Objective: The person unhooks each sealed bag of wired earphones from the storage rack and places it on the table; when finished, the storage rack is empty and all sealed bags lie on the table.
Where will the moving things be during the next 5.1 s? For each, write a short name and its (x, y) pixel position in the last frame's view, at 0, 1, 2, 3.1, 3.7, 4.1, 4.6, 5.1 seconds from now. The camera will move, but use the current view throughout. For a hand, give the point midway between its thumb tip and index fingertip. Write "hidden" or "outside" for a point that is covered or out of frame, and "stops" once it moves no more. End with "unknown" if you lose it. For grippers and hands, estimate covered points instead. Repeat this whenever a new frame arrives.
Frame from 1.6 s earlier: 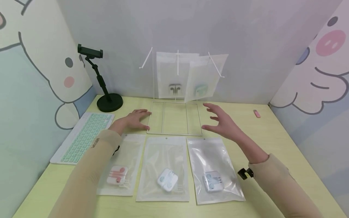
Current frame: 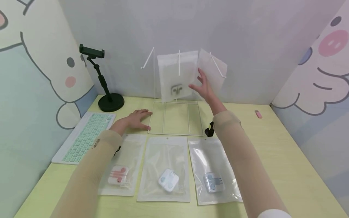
sealed bag of black earphones: (178, 76) (181, 76) (192, 75) (199, 76) (202, 77) (203, 80) (204, 84) (206, 85)
right hand: (194, 75) (194, 89) (211, 83) (224, 79) (228, 82) (232, 84) (234, 87) (240, 88)

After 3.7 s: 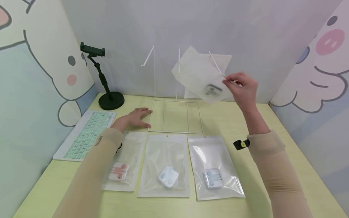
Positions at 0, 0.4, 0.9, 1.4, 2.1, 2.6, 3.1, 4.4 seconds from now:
sealed bag of black earphones: (201, 75) (202, 78) (203, 81) (204, 82) (218, 95) (237, 101) (249, 115) (260, 155)
right hand: (226, 79) (230, 81) (232, 84) (238, 85) (253, 95) (268, 105) (282, 125) (282, 162)

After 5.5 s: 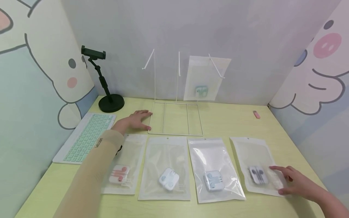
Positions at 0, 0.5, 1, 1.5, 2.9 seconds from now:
right hand: (276, 183) (277, 176) (270, 128) (251, 87) (214, 79)

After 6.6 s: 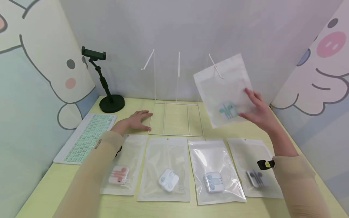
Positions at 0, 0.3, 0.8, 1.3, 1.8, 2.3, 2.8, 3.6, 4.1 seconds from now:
sealed bag of green earphones: (226, 91) (228, 97) (234, 104) (244, 106) (263, 93) (247, 97) (234, 106) (227, 115) (228, 119)
right hand: (245, 103) (251, 108) (259, 116) (270, 119) (286, 109) (266, 106) (249, 111) (241, 119) (241, 126)

